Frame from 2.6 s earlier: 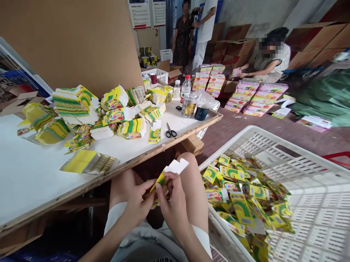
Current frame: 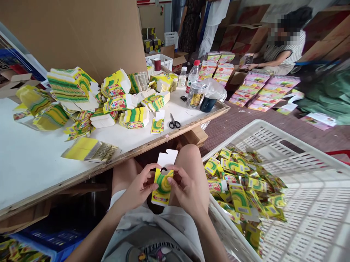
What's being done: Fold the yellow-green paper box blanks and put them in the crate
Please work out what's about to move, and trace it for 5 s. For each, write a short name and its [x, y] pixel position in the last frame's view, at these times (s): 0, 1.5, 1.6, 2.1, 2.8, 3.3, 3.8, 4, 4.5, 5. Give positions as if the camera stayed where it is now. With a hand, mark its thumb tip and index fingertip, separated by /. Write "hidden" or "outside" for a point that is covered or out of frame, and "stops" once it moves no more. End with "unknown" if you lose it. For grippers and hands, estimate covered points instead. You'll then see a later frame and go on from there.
yellow-green paper box: [163, 182] [166, 187] [167, 187] [254, 176] [239, 196] stops
yellow-green paper box: [158, 124] [158, 124] [158, 124] [159, 121] [164, 130] [167, 179] [160, 173] [162, 169] [158, 196] [157, 185]
left hand: [160, 183]/[160, 169] [167, 183]/[167, 165] [168, 184]/[168, 165] [173, 136]/[169, 125] [161, 135]/[159, 131] [166, 171]/[174, 172] [160, 167]/[164, 168] [162, 169]/[159, 161] [157, 196]/[156, 178] [156, 188]/[160, 169]
right hand: [169, 176]/[166, 169] [172, 173]/[169, 163] [173, 172]/[169, 163] [256, 172]/[265, 164] [193, 160]/[190, 151] [170, 164]/[173, 157] [167, 169]/[165, 166] [168, 169]/[167, 164] [166, 183]/[164, 187] [165, 180]/[161, 169]

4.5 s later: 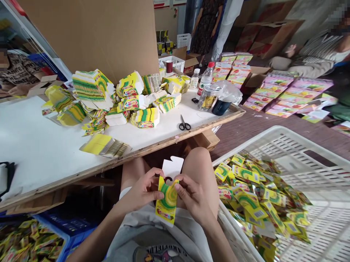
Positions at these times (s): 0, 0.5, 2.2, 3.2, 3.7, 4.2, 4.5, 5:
yellow-green paper box: [168, 195] [165, 184] hidden hidden hidden hidden hidden hidden
bundle of yellow-green box blanks: [106, 146] [106, 146] [114, 147] [159, 123] [173, 120] stops
black-handled scissors: [184, 124] [184, 124] [184, 124] [187, 123] [200, 115] [178, 131] [175, 125] [195, 111]
left hand: [166, 195]/[166, 177] [165, 187]/[169, 169] [101, 156]/[112, 135] [160, 112]/[163, 113] [174, 114]/[169, 109] [171, 115]/[171, 116] [170, 112]/[171, 115] [165, 107]/[166, 109]
right hand: [176, 183]/[173, 186] [174, 180]/[171, 169] [200, 169]/[201, 165] [184, 120]/[188, 118] [198, 110]/[195, 117] [182, 123]/[177, 135] [179, 116]/[174, 129] [193, 113]/[196, 112]

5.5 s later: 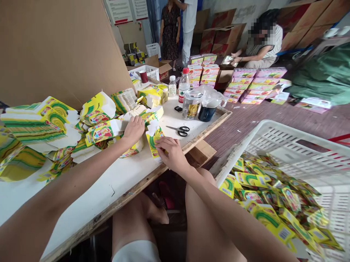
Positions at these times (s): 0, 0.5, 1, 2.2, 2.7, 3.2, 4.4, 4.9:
yellow-green paper box: hidden hidden hidden [167, 162] [169, 230] [173, 232] [175, 259] [170, 254]
left hand: [140, 126]/[144, 126] [151, 141]/[154, 133] [152, 148]/[158, 141] [168, 183]/[174, 175] [159, 228]/[176, 208] [170, 227]/[172, 214] [173, 260]/[162, 223] [170, 257]/[161, 225]
right hand: [157, 148]/[153, 150] [175, 141]/[169, 139] [164, 148]/[165, 147] [180, 164]/[178, 167] [184, 243]/[181, 229] [183, 242]/[182, 243] [180, 236]/[173, 212] [178, 233]/[174, 212]

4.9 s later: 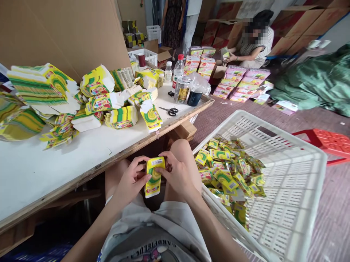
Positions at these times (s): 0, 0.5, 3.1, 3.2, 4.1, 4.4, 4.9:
yellow-green paper box: hidden hidden [140, 106] [149, 125] [151, 164] [151, 163] [154, 182]
left hand: [154, 175]/[150, 161] [155, 173]/[151, 159] [141, 133]/[146, 122] [146, 154]/[154, 147] [149, 163]/[156, 159] [150, 165]/[142, 151] [152, 182]/[148, 161]

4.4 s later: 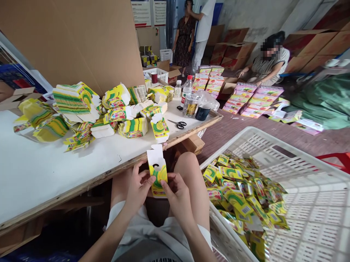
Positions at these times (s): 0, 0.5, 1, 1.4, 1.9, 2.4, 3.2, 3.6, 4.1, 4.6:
yellow-green paper box: [158, 173] [160, 193] [161, 196] [161, 196] [163, 195] [242, 178] hidden hidden hidden hidden
yellow-green paper box: hidden hidden hidden hidden hidden hidden [168, 159] [157, 172] [155, 171] [159, 191]
left hand: [157, 175]/[150, 161] [158, 192]/[155, 171] [159, 191]/[162, 175] [160, 192]/[162, 175] [163, 189]/[164, 174] [172, 151]/[169, 134] [154, 178]/[154, 162] [154, 174]/[164, 168] [154, 174]/[147, 161] [156, 188]/[154, 168]
right hand: [163, 179]/[164, 176] [167, 179]/[164, 176] [163, 187]/[161, 175] [164, 187]/[161, 174] [168, 179]/[163, 173] [232, 172]/[235, 165] [173, 165]/[176, 163] [163, 174]/[165, 171] [160, 176]/[163, 169] [166, 176]/[164, 168]

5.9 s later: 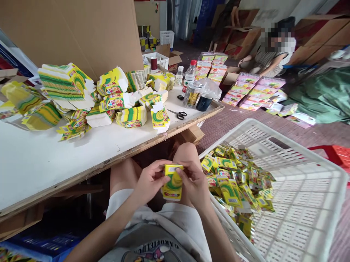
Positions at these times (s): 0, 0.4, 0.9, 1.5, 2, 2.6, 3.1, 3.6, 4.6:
yellow-green paper box: hidden hidden [179, 156] [164, 168] [168, 183] [167, 186] [166, 183] [248, 160] hidden
left hand: [172, 176]/[173, 163] [161, 126]/[165, 118] [168, 184]/[170, 162] [162, 163]/[167, 161] [165, 184]/[164, 169] [166, 183]/[169, 167] [165, 181]/[166, 164] [169, 143]/[168, 126] [152, 168]/[165, 160]
right hand: [180, 169]/[177, 163] [214, 172]/[213, 170] [184, 166]/[187, 165] [170, 175]/[169, 176] [177, 176]/[174, 168] [172, 176]/[170, 166] [171, 176]/[169, 163] [210, 166]/[217, 161] [167, 172]/[168, 170]

